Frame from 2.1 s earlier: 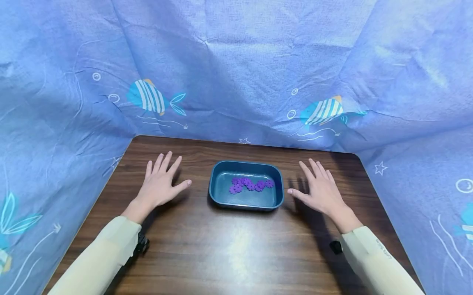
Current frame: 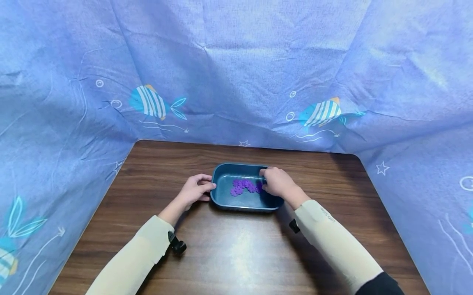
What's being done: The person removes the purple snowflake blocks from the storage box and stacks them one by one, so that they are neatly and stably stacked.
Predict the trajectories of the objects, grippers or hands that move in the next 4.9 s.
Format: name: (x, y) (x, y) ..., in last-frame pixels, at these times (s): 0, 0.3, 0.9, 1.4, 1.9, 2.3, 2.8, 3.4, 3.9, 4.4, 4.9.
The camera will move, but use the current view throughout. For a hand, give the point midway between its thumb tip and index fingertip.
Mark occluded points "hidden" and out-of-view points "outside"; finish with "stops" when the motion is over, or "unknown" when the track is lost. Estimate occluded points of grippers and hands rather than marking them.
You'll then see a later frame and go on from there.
purple snowflake block: hidden hidden hidden hidden (261, 181) (264, 178) (275, 174) (293, 177) (296, 184) stops
right hand: (262, 182) (265, 185) (264, 185) (263, 187) (258, 183) (258, 179) (273, 176) (291, 179) (296, 186) stops

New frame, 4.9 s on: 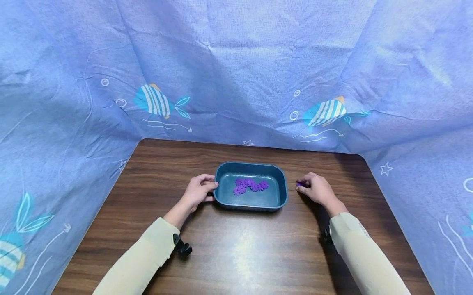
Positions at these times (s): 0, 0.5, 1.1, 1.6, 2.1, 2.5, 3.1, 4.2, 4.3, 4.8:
purple snowflake block: (265, 184) (265, 184) (265, 184) (265, 184) (265, 184) (264, 183) (263, 184) (281, 175) (286, 175) (301, 181)
right hand: (299, 185) (300, 184) (288, 176) (272, 176) (262, 183) (262, 186) (263, 187) (279, 177) (284, 177) (302, 182)

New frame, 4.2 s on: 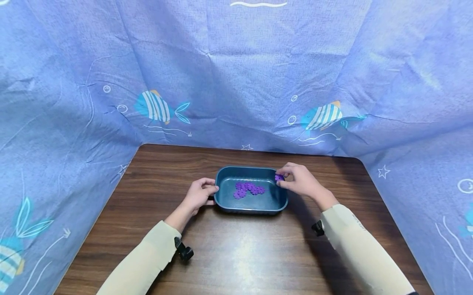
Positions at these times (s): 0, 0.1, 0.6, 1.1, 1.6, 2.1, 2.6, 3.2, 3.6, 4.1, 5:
purple snowflake block: (279, 178) (285, 177) (300, 184) (299, 188) (299, 188) (298, 189) (298, 189) (298, 188) hidden hidden (299, 189)
right hand: (278, 180) (283, 180) (301, 184) (302, 189) (301, 190) (300, 190) (300, 190) (300, 187) (288, 176) (267, 178) (258, 190)

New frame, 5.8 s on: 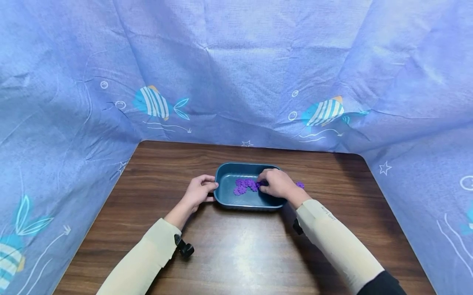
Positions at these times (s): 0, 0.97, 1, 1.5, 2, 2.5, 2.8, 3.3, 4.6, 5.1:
purple snowflake block: (261, 184) (276, 174) (278, 174) (295, 176) (300, 183) stops
right hand: (258, 186) (275, 175) (276, 175) (294, 177) (302, 183) (302, 186) (301, 187) (301, 186) (286, 172) (263, 176)

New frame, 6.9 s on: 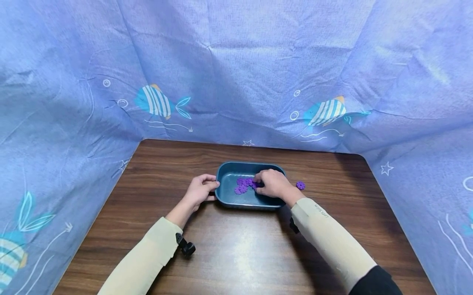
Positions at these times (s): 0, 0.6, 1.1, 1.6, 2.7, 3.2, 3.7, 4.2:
purple snowflake block: (255, 185) (257, 182) (263, 177) (273, 174) (299, 179) (301, 185) stops
right hand: (254, 187) (256, 183) (261, 179) (272, 175) (301, 179) (304, 185) stops

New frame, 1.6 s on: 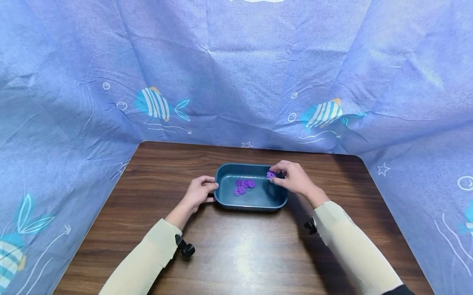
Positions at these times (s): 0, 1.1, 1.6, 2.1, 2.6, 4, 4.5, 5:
purple snowflake block: (271, 175) (298, 180) (299, 186) stops
right hand: (271, 176) (299, 180) (302, 186) (302, 187) (302, 186) (299, 182) (288, 173) (268, 172)

